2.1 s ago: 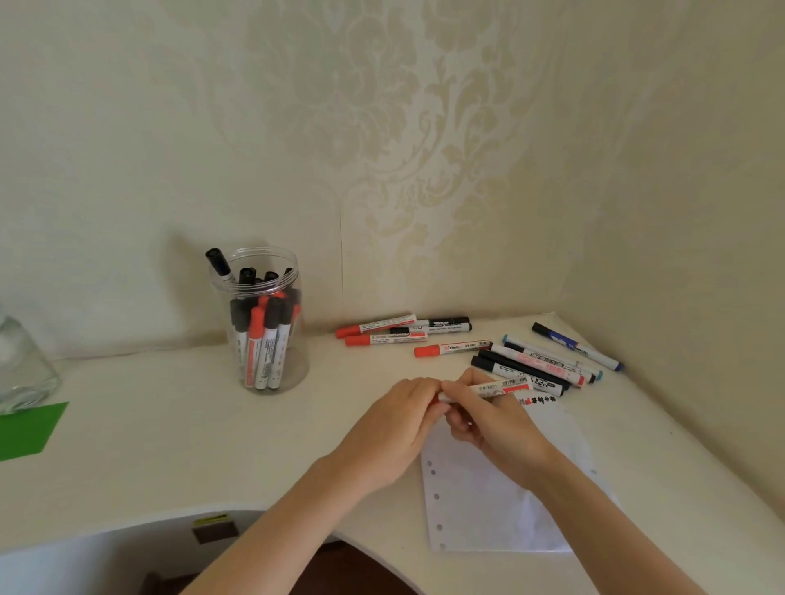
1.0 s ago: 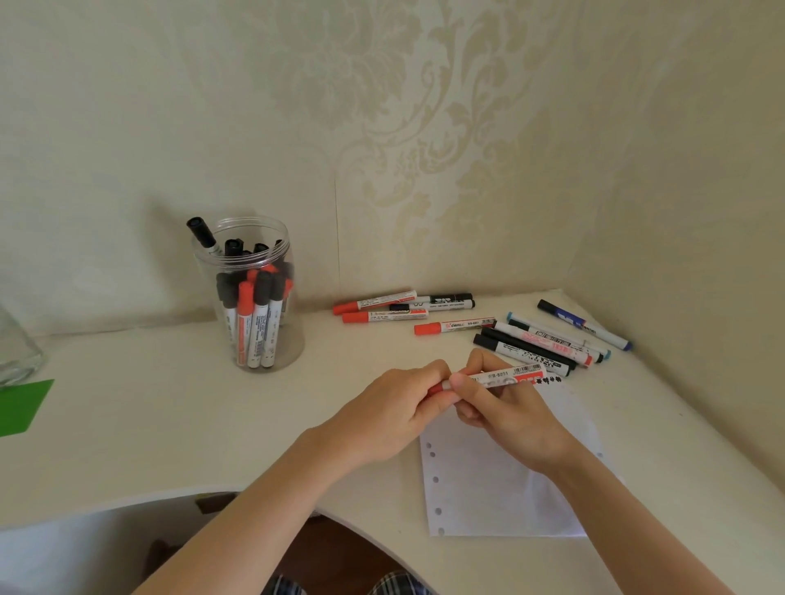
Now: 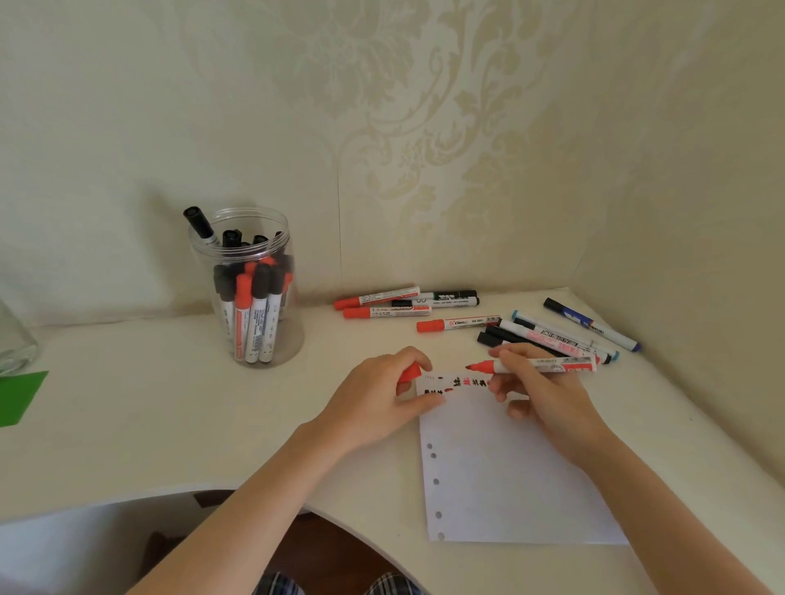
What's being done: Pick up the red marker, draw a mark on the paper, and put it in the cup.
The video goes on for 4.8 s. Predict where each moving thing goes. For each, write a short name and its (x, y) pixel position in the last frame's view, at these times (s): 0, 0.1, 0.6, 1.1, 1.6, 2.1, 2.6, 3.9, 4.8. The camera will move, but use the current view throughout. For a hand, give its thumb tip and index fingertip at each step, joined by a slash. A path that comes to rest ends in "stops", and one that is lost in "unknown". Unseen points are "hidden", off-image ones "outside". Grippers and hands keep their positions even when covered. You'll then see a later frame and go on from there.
red-capped white marker: (532, 366) (523, 362) (512, 364) (507, 365) (501, 368) (504, 368) (517, 362) (482, 383) (562, 325)
left hand: (444, 391)/(430, 367) (455, 399)/(439, 360) (456, 407)/(442, 374) (454, 408)/(440, 377) (455, 408)/(439, 377) (454, 409)/(440, 378) (453, 404)/(433, 370) (450, 386)/(447, 371) (423, 344)/(429, 318)
right hand: (497, 353)/(486, 361) (487, 352)/(478, 361) (468, 358)/(481, 378) (466, 362)/(479, 387) (459, 372)/(474, 391) (463, 370)/(478, 390) (476, 360)/(486, 382) (464, 378)/(449, 379) (586, 331)/(580, 324)

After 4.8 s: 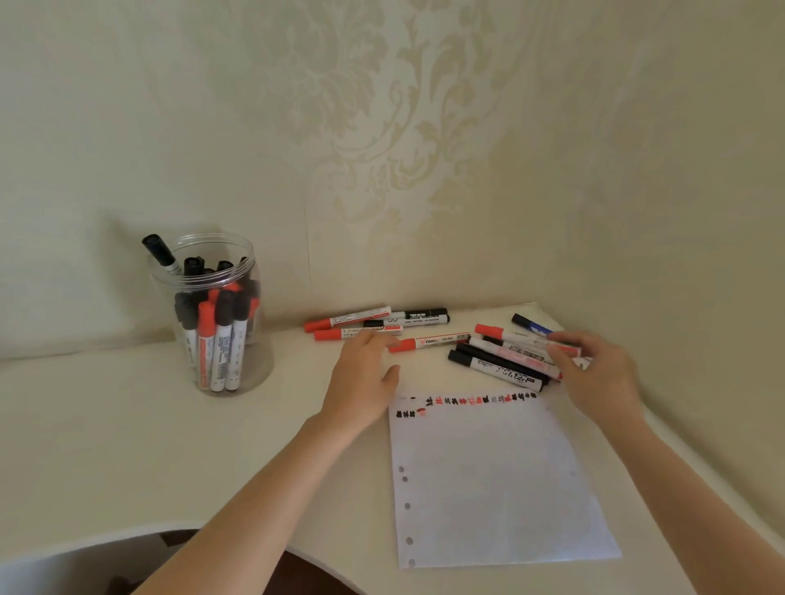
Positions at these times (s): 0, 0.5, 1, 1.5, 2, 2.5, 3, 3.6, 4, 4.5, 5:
red-capped white marker: (428, 342) (434, 340) (469, 365) (473, 408) (468, 416) (462, 425) (462, 433) (454, 411) (460, 442) (451, 437) (426, 443)
left hand: (395, 363)/(400, 337) (421, 348)/(414, 335) (442, 376)/(442, 372) (443, 417)/(444, 429) (442, 427)/(437, 431) (442, 432)/(434, 432) (450, 443)/(439, 443) (432, 419)/(420, 427) (440, 455)/(443, 448) (434, 450)/(430, 442) (414, 445)/(415, 433)
right hand: (550, 346)/(545, 338) (534, 354)/(527, 345) (455, 348)/(456, 374) (444, 392)/(462, 415) (439, 407)/(464, 425) (435, 414)/(462, 430) (437, 422)/(465, 432) (431, 394)/(450, 422) (435, 431)/(461, 441) (428, 431)/(455, 443) (423, 434)/(411, 441)

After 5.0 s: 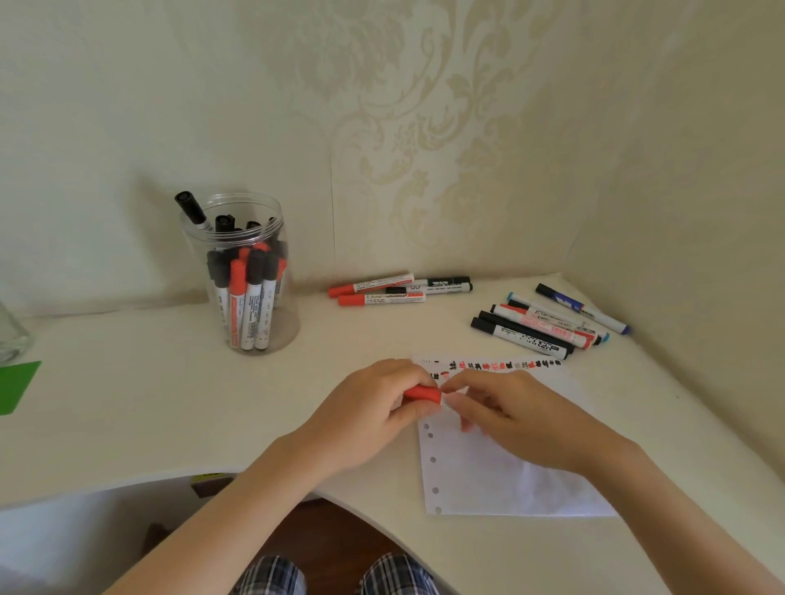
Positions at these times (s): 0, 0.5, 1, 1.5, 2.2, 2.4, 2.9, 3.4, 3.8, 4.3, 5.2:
red-capped white marker: (451, 401) (449, 399) (475, 370) (484, 378) (478, 405) (463, 381) (474, 375) (482, 372) (486, 369) (497, 375) (494, 372)
left hand: (440, 403)/(440, 392) (416, 395)/(422, 383) (449, 381)/(456, 384) (461, 390)/(459, 399) (462, 416)/(467, 427) (440, 388)/(437, 402) (450, 387)/(447, 381) (445, 385)/(441, 378) (446, 369)/(447, 366) (438, 362)/(447, 393) (444, 359)/(453, 369)
right hand: (449, 393)/(436, 401) (459, 399)/(456, 396) (457, 360)/(450, 383) (463, 365)/(453, 383) (465, 391)/(454, 396) (449, 369)/(438, 388) (459, 359)/(452, 384) (486, 359)/(482, 381) (491, 357)/(487, 380) (492, 353)/(495, 380) (491, 354)/(499, 377)

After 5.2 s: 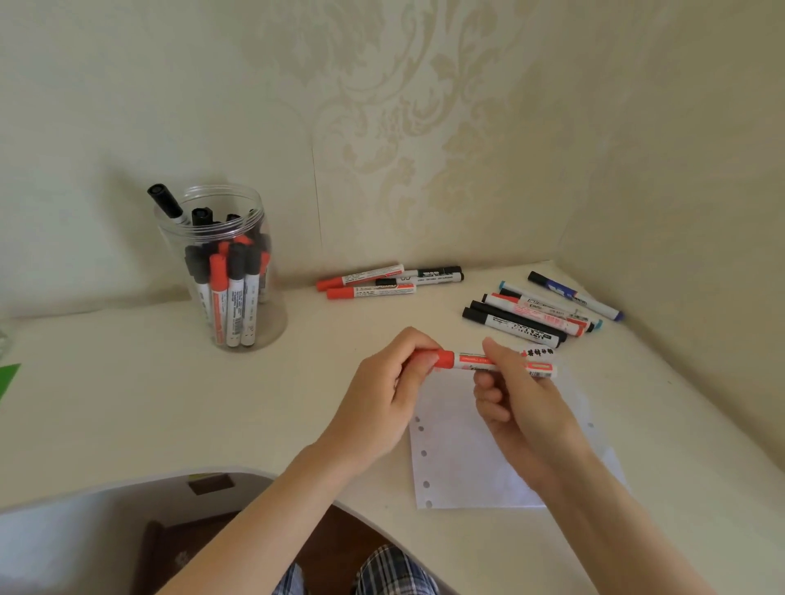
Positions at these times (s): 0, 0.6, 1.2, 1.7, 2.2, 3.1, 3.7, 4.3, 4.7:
red-capped white marker: (483, 363) (448, 385) (482, 370) (475, 367) (509, 343) (500, 333) (494, 335) (493, 337) (510, 328)
left hand: (433, 352)/(442, 361) (425, 385)/(422, 379) (384, 384)/(381, 387) (394, 372)/(389, 376) (429, 365)/(425, 354) (444, 384)/(427, 359) (444, 383)/(427, 358) (444, 383)/(427, 359) (439, 373)/(418, 348)
right hand: (480, 345)/(488, 368) (427, 383)/(422, 378) (458, 368)/(482, 387) (475, 365)/(447, 353) (477, 321)/(467, 333) (466, 341)/(460, 348) (460, 346)/(460, 358) (462, 347)/(460, 359) (477, 335)/(473, 349)

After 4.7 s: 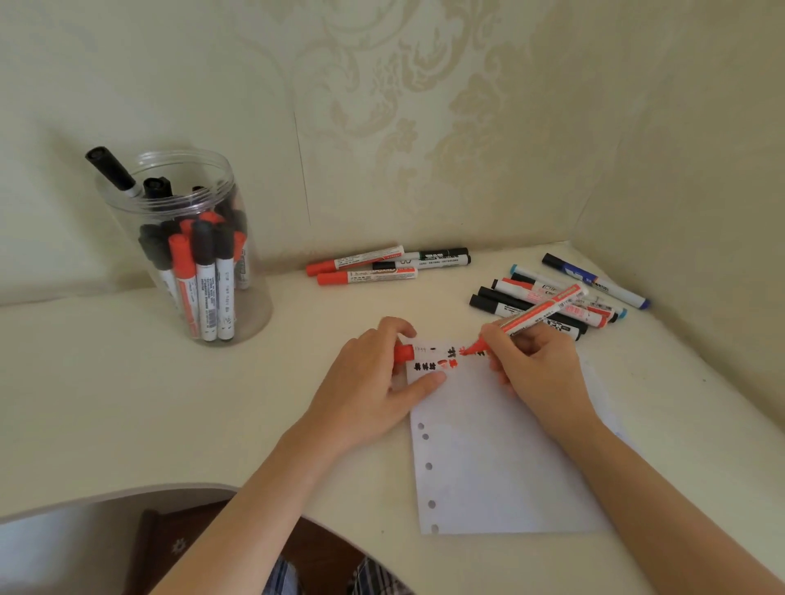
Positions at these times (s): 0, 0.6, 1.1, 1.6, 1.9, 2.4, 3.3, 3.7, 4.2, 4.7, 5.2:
red-capped white marker: (525, 319) (484, 313) (398, 321) (318, 301) (148, 188) (114, 132) (159, 179) stops
red-capped white marker: (367, 275) (367, 275) (367, 275) (367, 275) (367, 275) (368, 276) (385, 286) (466, 310) (500, 331) (476, 338) (469, 331)
left hand: (444, 372)/(419, 342) (377, 350)/(385, 333) (332, 350)/(334, 324) (271, 319)/(271, 297) (91, 150)/(102, 132) (116, 95)/(101, 35) (353, 272)/(359, 249) (433, 319)/(427, 341) (477, 344)/(469, 358) (443, 349)/(427, 364) (445, 350)/(440, 360)
right hand: (487, 328)/(481, 343) (457, 293)/(447, 326) (367, 301)/(378, 343) (289, 272)/(287, 309) (325, 298)/(330, 277) (394, 282)/(383, 271) (361, 288)/(369, 283) (427, 298)/(427, 332) (475, 317)/(476, 344) (451, 325)/(452, 353) (453, 307)/(462, 346)

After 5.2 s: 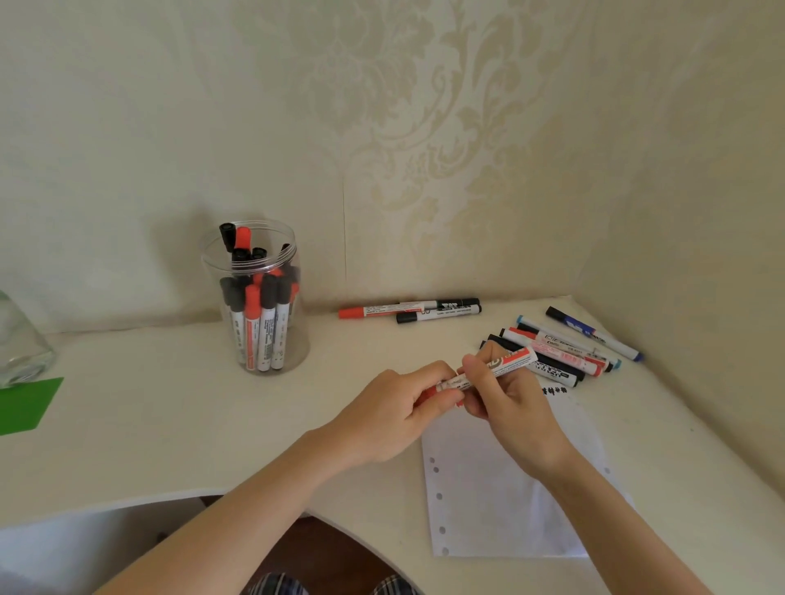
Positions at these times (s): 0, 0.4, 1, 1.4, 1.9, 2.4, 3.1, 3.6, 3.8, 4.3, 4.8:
red-capped white marker: (478, 374) (515, 370) (522, 372) (520, 377) (519, 377) (520, 378) (512, 358) (463, 369) (433, 371) (422, 384) (367, 348)
left hand: (457, 389)/(453, 397) (444, 422)/(424, 364) (467, 419)/(447, 384) (465, 420)/(446, 387) (466, 421)/(447, 387) (465, 423)/(441, 382) (410, 382)/(420, 357) (386, 385)/(392, 362) (383, 386)/(390, 364) (376, 381)/(383, 364) (342, 343)/(345, 340)
right hand: (464, 354)/(472, 386) (510, 351)/(484, 368) (488, 369)/(491, 385) (482, 378)/(484, 395) (483, 381)/(485, 396) (487, 382)/(488, 401) (487, 337)/(466, 358) (434, 349)/(423, 377) (416, 348)/(411, 384) (394, 361)/(394, 390) (352, 326)/(343, 349)

